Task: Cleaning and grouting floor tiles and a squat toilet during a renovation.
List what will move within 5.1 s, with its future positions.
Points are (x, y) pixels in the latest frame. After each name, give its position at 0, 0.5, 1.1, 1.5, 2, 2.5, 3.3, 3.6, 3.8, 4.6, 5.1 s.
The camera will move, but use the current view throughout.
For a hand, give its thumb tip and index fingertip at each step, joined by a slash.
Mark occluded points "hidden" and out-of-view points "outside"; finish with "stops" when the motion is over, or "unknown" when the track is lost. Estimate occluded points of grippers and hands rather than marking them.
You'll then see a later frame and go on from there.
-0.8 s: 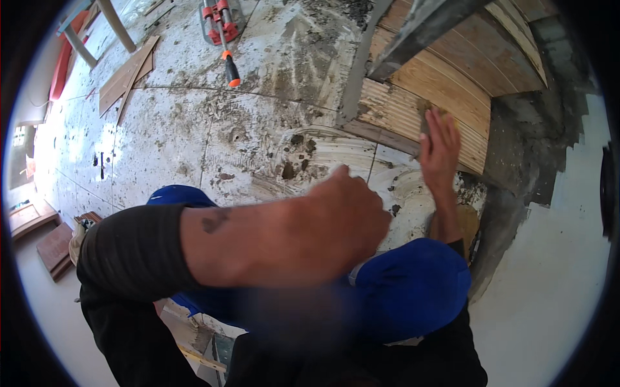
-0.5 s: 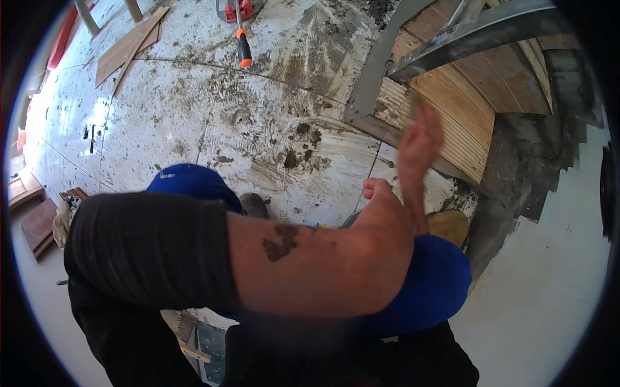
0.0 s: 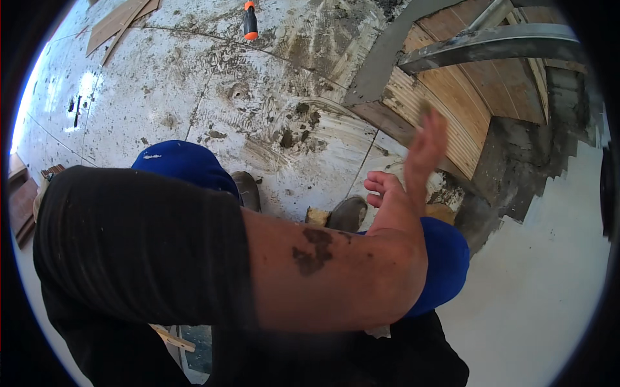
dirty yellow sponge: (425, 112) (417, 111) (456, 129) (455, 122) (395, 181) (361, 188) (363, 201) (366, 204) (364, 201) (366, 202) (418, 186)
left hand: (361, 269)/(376, 232) (359, 286)/(373, 249) (360, 279)/(370, 249) (350, 250)/(347, 226) (345, 121)/(367, 80) (317, 138)/(314, 123) (327, 113)/(333, 102) (334, 111)/(345, 94) (332, 119)/(337, 107) (307, 134)/(310, 124) (299, 125)/(304, 112)
right hand: (419, 126)/(423, 111) (414, 128)/(417, 111) (447, 136)/(453, 122) (449, 135)/(456, 119) (405, 187)/(405, 176) (373, 191)/(371, 181) (372, 204)/(371, 193) (374, 206)/(373, 196) (373, 204)/(372, 193) (377, 205)/(376, 194) (430, 188)/(423, 177)

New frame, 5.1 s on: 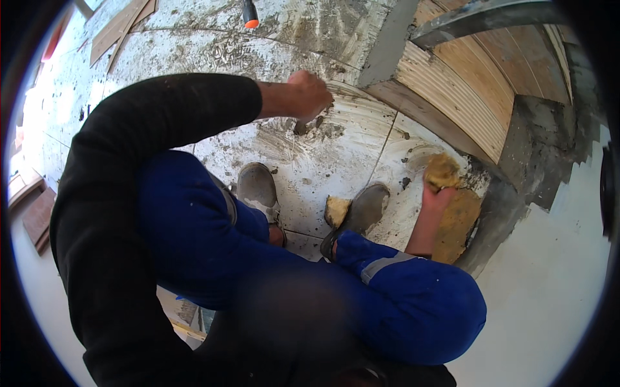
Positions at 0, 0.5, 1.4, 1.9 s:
dirty yellow sponge: (442, 171) (379, 137) (403, 165) (426, 138)
left hand: (312, 111)/(317, 97) (297, 108)/(303, 97) (355, 125)/(354, 85) (305, 95)/(303, 91)
right hand: (455, 174)/(447, 162) (396, 137)/(386, 124) (416, 165)/(408, 153) (437, 141)/(435, 131)

